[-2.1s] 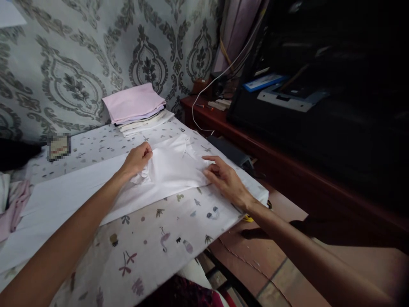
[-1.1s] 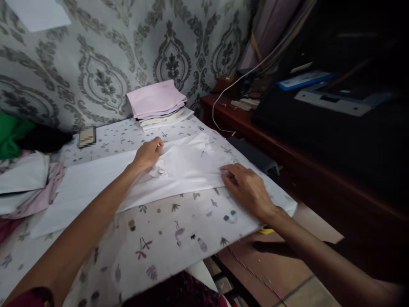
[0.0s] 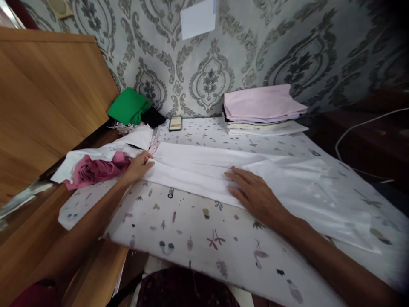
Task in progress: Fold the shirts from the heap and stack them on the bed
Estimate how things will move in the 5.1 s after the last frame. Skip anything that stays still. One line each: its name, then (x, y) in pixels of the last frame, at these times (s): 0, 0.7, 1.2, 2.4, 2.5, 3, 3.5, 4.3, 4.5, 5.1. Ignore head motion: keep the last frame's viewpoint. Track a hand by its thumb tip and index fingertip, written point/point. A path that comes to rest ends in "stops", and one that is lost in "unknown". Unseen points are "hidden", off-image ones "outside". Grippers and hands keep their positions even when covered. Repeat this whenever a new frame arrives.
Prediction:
white shirt: (240, 177) (240, 175) (230, 177) (224, 174) (227, 174) (223, 175) (233, 173) (253, 181) (253, 182) (265, 179)
left hand: (154, 163)/(152, 160) (173, 182)/(174, 166) (170, 182)/(173, 166) (145, 175)/(139, 180) (145, 175)/(139, 181) (145, 169)/(143, 169) (188, 174)/(198, 172) (219, 179)/(212, 184) (220, 180)/(212, 184) (222, 177)/(216, 180)
right hand: (231, 187)/(224, 175) (231, 187)/(224, 178) (240, 181)/(232, 170) unknown

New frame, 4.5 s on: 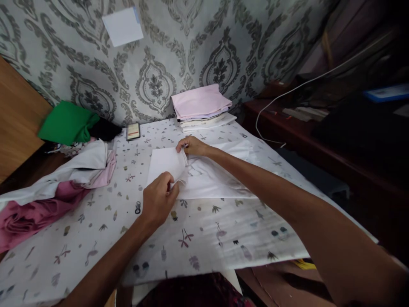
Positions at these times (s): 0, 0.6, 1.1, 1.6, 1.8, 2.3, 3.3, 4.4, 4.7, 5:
white shirt: (204, 174) (210, 170) (213, 172) (212, 170) (211, 170) (212, 170) (215, 171) (238, 169) (245, 173) (247, 175)
left hand: (176, 182)/(170, 188) (176, 179)/(173, 183) (162, 175)/(162, 172) (175, 182)/(168, 166) (165, 161)/(161, 152) (163, 178)/(160, 164) unknown
right hand: (186, 151)/(178, 153) (180, 174)/(174, 171) (191, 167)/(183, 169) (168, 164)/(171, 155) (168, 166)/(171, 155) (170, 165)/(172, 155) (167, 192)/(168, 165) (263, 183)/(259, 175) (286, 188)/(278, 169) (289, 185)/(280, 171)

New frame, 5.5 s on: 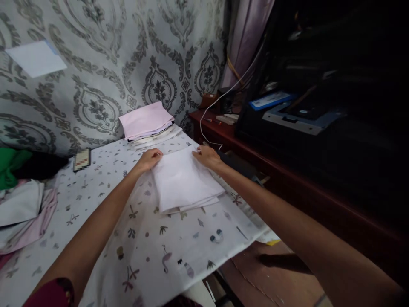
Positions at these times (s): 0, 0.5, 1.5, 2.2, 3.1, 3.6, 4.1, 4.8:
white shirt: (184, 179) (185, 180) (178, 179) (181, 181) (182, 181) (179, 182) (184, 180) (170, 189)
left hand: (160, 156)/(162, 156) (160, 156)/(156, 161) (160, 211)/(163, 214) (157, 173)/(153, 174) (186, 199)/(178, 178) (184, 241)/(188, 212) (164, 178)/(158, 184) (149, 197)/(148, 179)
right hand: (194, 152)/(196, 153) (195, 150)/(194, 151) (188, 203)/(186, 199) (172, 172)/(169, 166) (151, 172)/(147, 167) (161, 153)/(158, 149) (194, 164)/(197, 149) (177, 167)/(175, 153)

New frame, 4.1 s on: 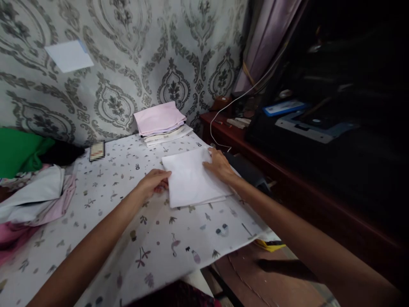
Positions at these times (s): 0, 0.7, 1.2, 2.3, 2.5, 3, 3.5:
white shirt: (194, 177) (180, 185) (173, 187) (159, 115) (162, 115) (159, 119) (158, 116)
left hand: (177, 173)/(170, 178) (163, 189)/(160, 173) (154, 186)/(155, 171) (142, 105)/(139, 100) (154, 114)/(155, 108) (165, 122)/(157, 113) (126, 168)/(129, 157)
right hand: (204, 163)/(208, 150) (188, 164)/(187, 151) (177, 159)/(180, 159) (174, 105)/(171, 105) (175, 109)/(173, 107) (162, 118)/(162, 110) (159, 122)/(156, 118)

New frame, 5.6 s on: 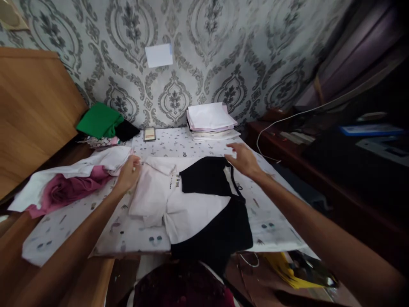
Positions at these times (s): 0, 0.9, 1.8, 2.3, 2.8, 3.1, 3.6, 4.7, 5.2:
white printed T-shirt with black sleeves: hidden (185, 186) (187, 187) (182, 188) (181, 191) (179, 192) (177, 194) (171, 197) (174, 194)
heap of pink and white shirts: (73, 179) (73, 179) (66, 173) (73, 169) (70, 173) stops
right hand: (226, 150)/(225, 144) (216, 129)/(214, 127) (213, 179)/(211, 173) (221, 229)/(210, 214) (220, 233)/(213, 230) (229, 242)/(224, 225) (218, 251)/(216, 239) unknown

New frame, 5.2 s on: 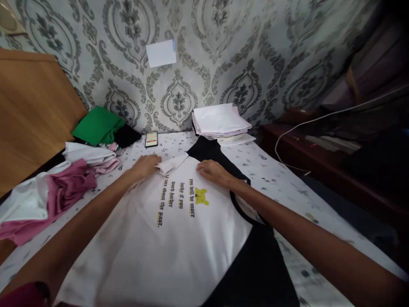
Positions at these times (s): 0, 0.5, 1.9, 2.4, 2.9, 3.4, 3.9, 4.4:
white printed T-shirt with black sleeves: (176, 213) (176, 208) hidden (166, 228) (168, 222) (172, 209) stops
left hand: (155, 162)/(159, 163) (125, 157)/(125, 153) unknown
right hand: (200, 170)/(197, 173) (194, 162)/(191, 157) unknown

